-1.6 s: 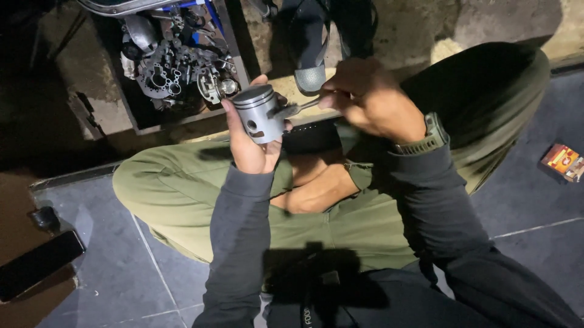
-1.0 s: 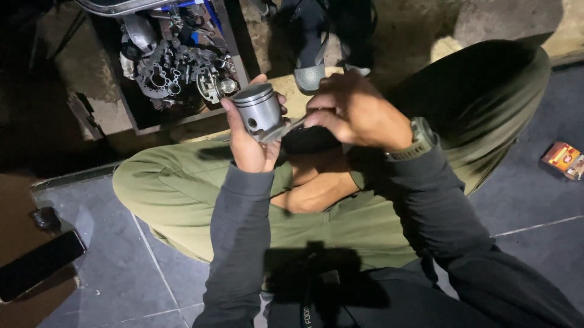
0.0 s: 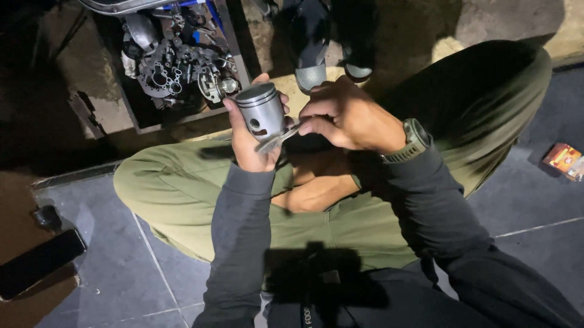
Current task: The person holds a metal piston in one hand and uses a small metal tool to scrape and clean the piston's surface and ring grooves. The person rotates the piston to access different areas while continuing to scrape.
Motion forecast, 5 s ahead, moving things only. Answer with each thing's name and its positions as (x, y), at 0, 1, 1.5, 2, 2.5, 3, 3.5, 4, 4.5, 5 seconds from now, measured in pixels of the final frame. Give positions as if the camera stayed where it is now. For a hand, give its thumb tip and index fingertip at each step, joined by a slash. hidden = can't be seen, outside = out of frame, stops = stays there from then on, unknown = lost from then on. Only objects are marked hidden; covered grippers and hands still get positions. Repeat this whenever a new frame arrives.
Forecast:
small thin scraping tool: (285, 136) (301, 116) (299, 117) (291, 129) (292, 132) (301, 118) (304, 114) (291, 131) (290, 134) (304, 113)
left hand: (224, 102)/(266, 75) (219, 111)/(258, 75) (217, 108)/(262, 76) (218, 107)/(267, 77) (218, 108)/(265, 77) (218, 107)/(265, 78) (220, 107)/(270, 81) (229, 107)/(276, 85) stops
right hand: (299, 124)/(302, 123) (316, 111)/(316, 107) (315, 108)/(315, 107) (307, 118)/(309, 116) (307, 122)/(309, 122) (317, 108)/(314, 109) (319, 108)/(317, 104) (311, 121)/(309, 118) (308, 120)/(304, 119) (322, 101)/(319, 106)

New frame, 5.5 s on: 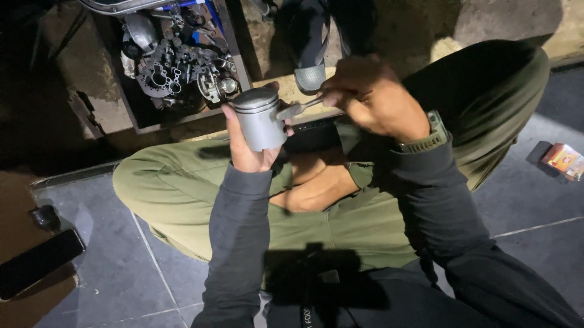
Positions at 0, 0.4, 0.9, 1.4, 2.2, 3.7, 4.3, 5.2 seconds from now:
silver metal piston: (259, 118) (262, 120) (271, 120) (272, 119) (280, 118) (263, 117) (270, 109) (271, 105)
small thin scraping tool: (305, 106) (306, 105) (297, 116) (294, 121) (292, 119) (305, 98) stops
left hand: (224, 110)/(274, 88) (227, 111)/(280, 89) (235, 110)/(284, 95) (238, 112)/(280, 93) (254, 111)/(280, 92) (236, 111)/(267, 86) (270, 122)/(258, 88) (284, 115)/(250, 85)
right hand: (326, 91)/(322, 100) (333, 90)/(320, 96) (317, 98)/(312, 107) (311, 106)/(308, 105) (311, 104)/(310, 104) (323, 91)/(324, 92) stops

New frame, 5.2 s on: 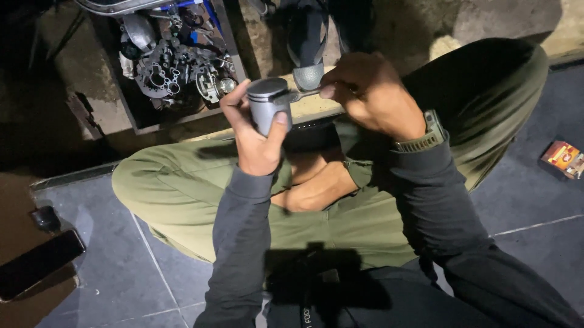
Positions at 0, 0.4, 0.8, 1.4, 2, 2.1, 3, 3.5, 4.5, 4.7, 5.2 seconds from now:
small thin scraping tool: (303, 94) (302, 93) (295, 98) (296, 98) (295, 98) (290, 102) (304, 93) (299, 94) (306, 86) (298, 94) (302, 84)
left hand: (282, 115)/(248, 85) (283, 112)/(244, 86) (288, 110)/(244, 87) (280, 109)/(234, 88) (281, 108)/(238, 84) (287, 108)/(245, 83) (280, 111)/(248, 79) (277, 109)/(244, 77) (251, 108)/(249, 71) (253, 109)/(255, 71) (266, 110)/(252, 69)
right hand: (321, 86)/(324, 88) (322, 85)/(325, 91) (316, 93)/(322, 92) (316, 94)/(327, 93) (315, 97)/(324, 95) (313, 99)/(317, 97) (322, 89)/(330, 92) (319, 89)/(325, 93) (330, 82)/(328, 88) (319, 89)/(324, 92) (322, 82)/(327, 84)

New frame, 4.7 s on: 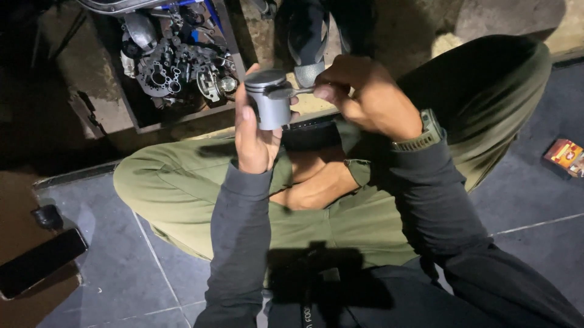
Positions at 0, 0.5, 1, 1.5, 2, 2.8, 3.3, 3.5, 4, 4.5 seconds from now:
silver metal piston: (268, 98) (258, 99) (267, 101) (267, 101) (258, 104) (262, 104) (268, 105) (257, 106) stops
left hand: (252, 107)/(254, 69) (265, 107)/(251, 66) (284, 112)/(264, 69) (281, 112)/(257, 82) (266, 112)/(252, 82) (259, 112)/(263, 76) (259, 113)/(267, 75) (245, 112)/(256, 72) (247, 115)/(262, 75) (266, 117)/(261, 88)

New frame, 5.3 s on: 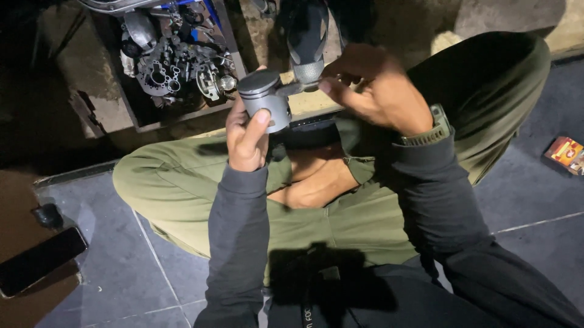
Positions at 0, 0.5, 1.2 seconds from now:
left hand: (265, 112)/(261, 73) (260, 116)/(267, 78) (262, 120)/(272, 89)

